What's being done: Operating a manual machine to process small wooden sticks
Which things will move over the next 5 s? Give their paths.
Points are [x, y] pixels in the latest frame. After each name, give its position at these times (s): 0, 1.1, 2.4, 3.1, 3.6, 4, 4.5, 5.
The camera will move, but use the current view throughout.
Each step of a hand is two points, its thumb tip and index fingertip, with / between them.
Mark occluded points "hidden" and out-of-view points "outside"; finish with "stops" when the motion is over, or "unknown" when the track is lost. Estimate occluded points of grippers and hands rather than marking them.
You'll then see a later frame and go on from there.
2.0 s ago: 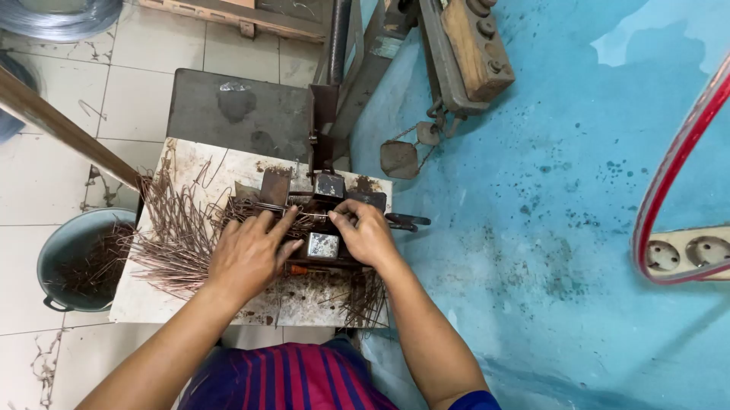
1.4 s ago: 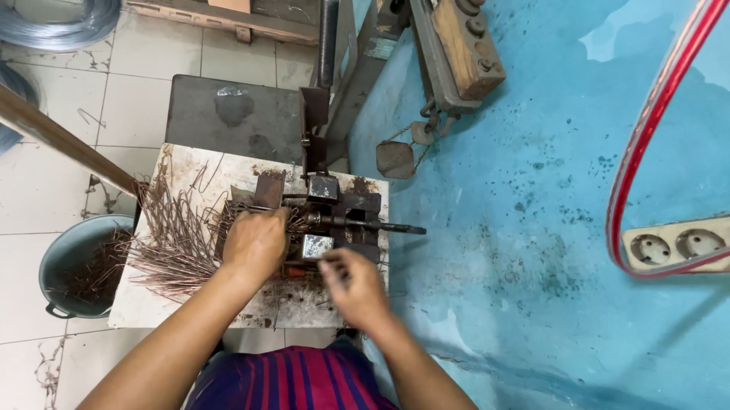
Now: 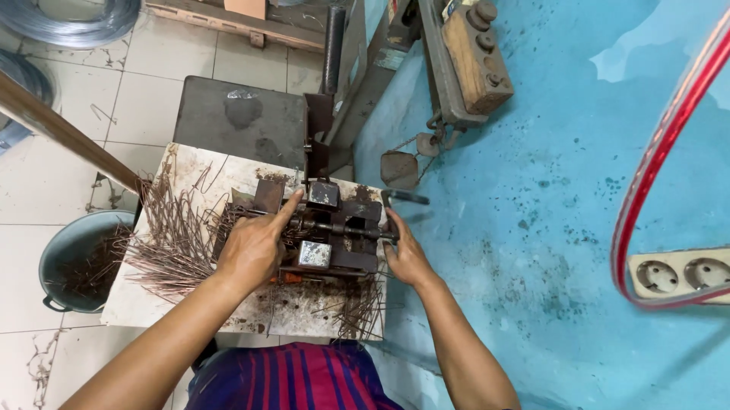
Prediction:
black metal crank handle: [408, 197] [444, 336] [444, 164] [441, 161] [441, 276] [389, 230] [455, 198] [389, 241]
hinged press lever with black grip: [333, 51] [341, 64] [321, 306] stops
left hand: [268, 231]/[292, 196] [366, 63]/[346, 40] [347, 310]/[326, 317] [347, 309]/[324, 318] [345, 304]/[323, 315] [347, 304]/[326, 313] [349, 307]/[328, 316] [348, 310]/[328, 317]
right hand: [387, 247]/[389, 210] [409, 333]/[406, 315] [428, 176]/[438, 159] [429, 175]/[441, 162] [438, 309]/[433, 293] [398, 239]/[394, 240] [450, 213]/[452, 196] [388, 257]/[381, 257]

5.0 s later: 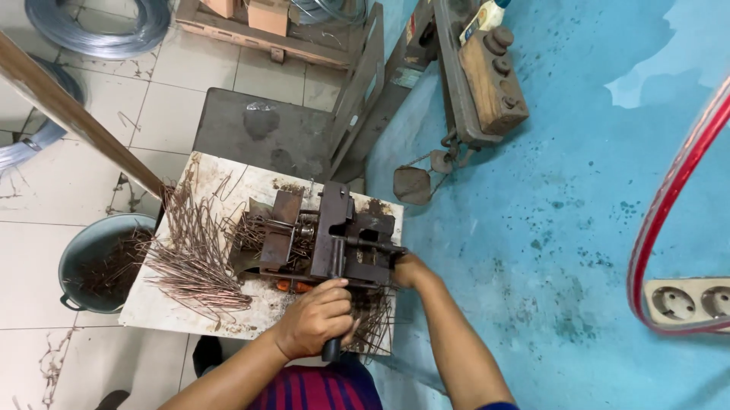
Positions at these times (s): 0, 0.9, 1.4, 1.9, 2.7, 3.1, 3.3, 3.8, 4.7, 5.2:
black metal crank handle: [400, 255] [452, 345] [437, 313] [415, 287] stops
hinged press lever with black grip: [333, 318] [356, 90] [358, 75] stops
thin copper-brown stick: hidden hidden hidden [235, 311] [262, 303] [350, 283] [348, 273] [332, 253] [319, 237] [310, 232]
left hand: [360, 322]/[340, 327] [355, 130]/[349, 95] [307, 237]/[310, 229] [222, 322]/[215, 310] [230, 313]/[226, 302] [349, 296]/[350, 289] [342, 258]/[339, 264] [295, 242]/[299, 249] [303, 265]/[303, 233] [291, 247]/[295, 244]
right hand: [398, 271]/[391, 271] [401, 322]/[415, 328] [388, 318]/[405, 299] [245, 319]/[249, 304] [302, 311]/[303, 295] [355, 283]/[355, 278] [362, 285]/[358, 277] [367, 265]/[365, 263] [337, 246]/[335, 244] [302, 297]/[304, 286]

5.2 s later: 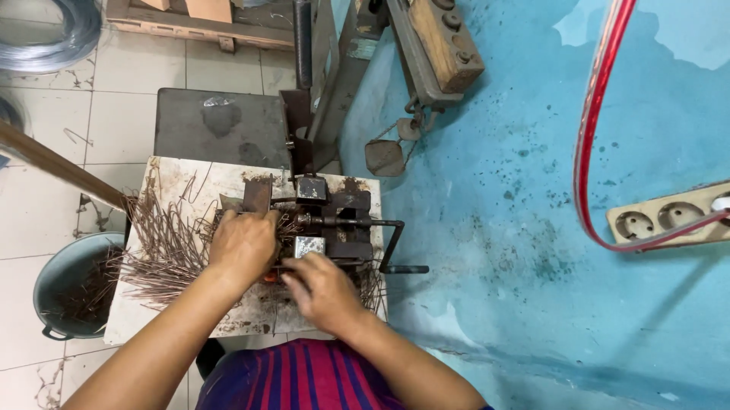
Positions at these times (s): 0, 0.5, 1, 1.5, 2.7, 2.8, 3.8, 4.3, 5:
black metal crank handle: [406, 269] [397, 226] [398, 172] [380, 255] [406, 148] [383, 166] [381, 224] [429, 156] [436, 158]
hinged press lever with black grip: [303, 44] [303, 44] [303, 44] [303, 44] [320, 298] stops
left hand: [267, 233]/[271, 229] [263, 232]/[271, 221] [268, 239]/[278, 205] [277, 240]/[278, 204] [343, 301]/[327, 306] [344, 298]/[327, 304] [345, 291]/[328, 303] stops
right hand: [285, 279]/[285, 269] [382, 239]/[385, 219] [378, 234]/[380, 192] [369, 280]/[376, 250] [397, 156]/[400, 139] [379, 175]/[382, 158] [378, 238]/[376, 239] [420, 171]/[424, 154] [422, 171]/[430, 160]

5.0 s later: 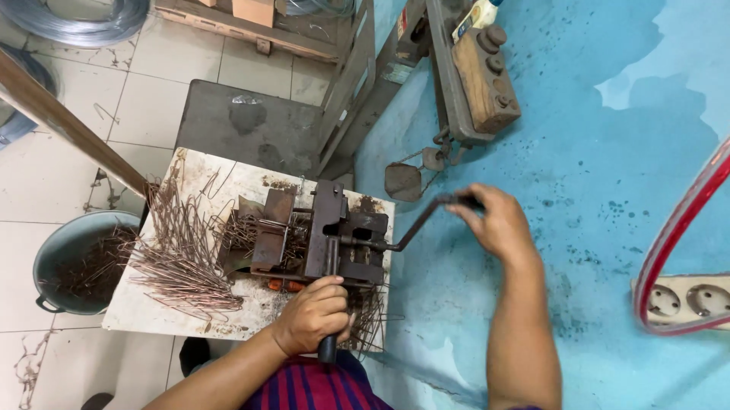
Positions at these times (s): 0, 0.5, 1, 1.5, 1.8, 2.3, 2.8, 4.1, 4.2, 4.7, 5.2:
black metal crank handle: [468, 202] [402, 327] [473, 251] [466, 339] [438, 348] [421, 316] [406, 251] stops
hinged press lever with black grip: [328, 318] [328, 318] [332, 321] [343, 306] [355, 157] [347, 88] [349, 70] stops
thin copper-brown stick: hidden hidden hidden hidden hidden hidden hidden [246, 312] [256, 309] [340, 318] [329, 286]
left hand: [356, 318]/[335, 327] [356, 319]/[335, 328] [360, 325]/[340, 331] [374, 303]/[353, 311] [385, 168]/[348, 162] [341, 146]/[332, 107] [230, 280]/[232, 270] [222, 315]/[217, 306] [226, 315]/[220, 306] [332, 324]/[337, 315] [307, 258]/[307, 254]
right hand: [448, 208]/[457, 199] [384, 338]/[386, 332] [450, 253]/[455, 240] [429, 333]/[434, 326] [407, 333]/[418, 340] [377, 318]/[399, 296] [247, 326]/[250, 310] [267, 316]/[271, 317] [283, 317]/[285, 314] [354, 319]/[354, 312] [355, 307]/[352, 302]

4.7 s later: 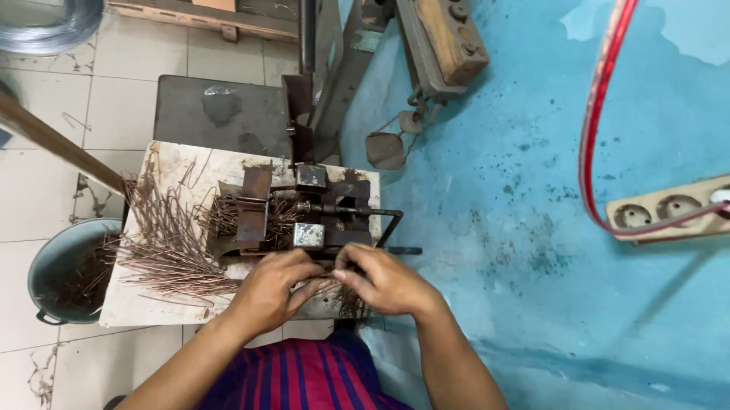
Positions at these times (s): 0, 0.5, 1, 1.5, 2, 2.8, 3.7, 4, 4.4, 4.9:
black metal crank handle: [403, 251] [403, 251] [403, 251] [403, 251] [403, 251] [393, 226] [383, 232] [395, 258] [437, 299] [418, 133]
hinged press lever with black grip: [307, 32] [307, 32] [307, 32] [307, 32] [307, 32] [307, 32] [307, 32] [307, 32] [303, 47] [316, 267]
thin copper-brown stick: [326, 276] [312, 247] [290, 228] [291, 205] [295, 212] [283, 201] hidden hidden hidden hidden
left hand: [320, 283]/[325, 275] [286, 221]/[286, 219] [259, 222]/[259, 217] [274, 234]/[265, 202] [284, 227]/[277, 204] [262, 220]/[272, 209] [263, 222]/[281, 186] [286, 203]/[280, 170] [324, 40]/[303, 24] [352, 273]/[335, 272]
right hand: [339, 273]/[339, 268] [340, 263]/[337, 260] [329, 238]/[331, 238] [319, 208]/[320, 207] [316, 218]/[317, 217] [380, 237]/[388, 225] [374, 246]/[378, 238] [366, 276]/[375, 246] [403, 302]/[398, 284] [398, 143]/[406, 128]

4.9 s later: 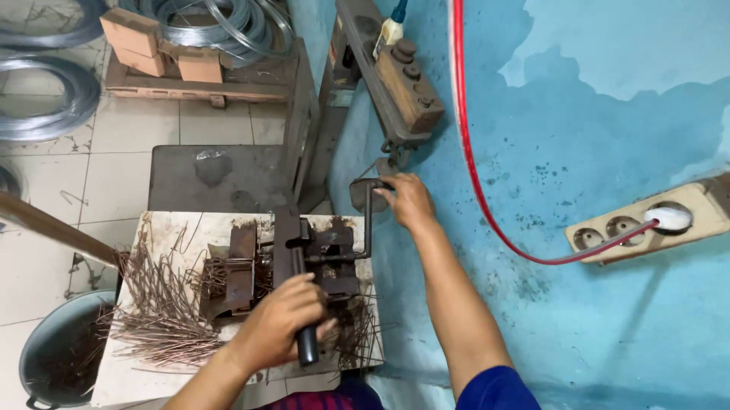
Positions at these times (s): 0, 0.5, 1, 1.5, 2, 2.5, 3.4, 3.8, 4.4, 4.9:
black metal crank handle: [386, 184] [375, 312] [363, 261] [363, 308] [405, 205] [367, 318] [407, 284] [361, 255] [384, 181] [365, 291]
hinged press lever with black grip: [303, 321] [307, 336] [307, 338] [308, 338] [307, 336] [305, 333] [307, 331] stops
right hand: [374, 191]/[380, 177] [380, 322]/[375, 314] [374, 280]/[366, 245] [364, 320]/[365, 313] [404, 219]/[403, 200] [375, 343]/[382, 337] [411, 304]/[409, 300] [362, 268]/[369, 273] [384, 191]/[389, 179] [361, 305]/[365, 301]

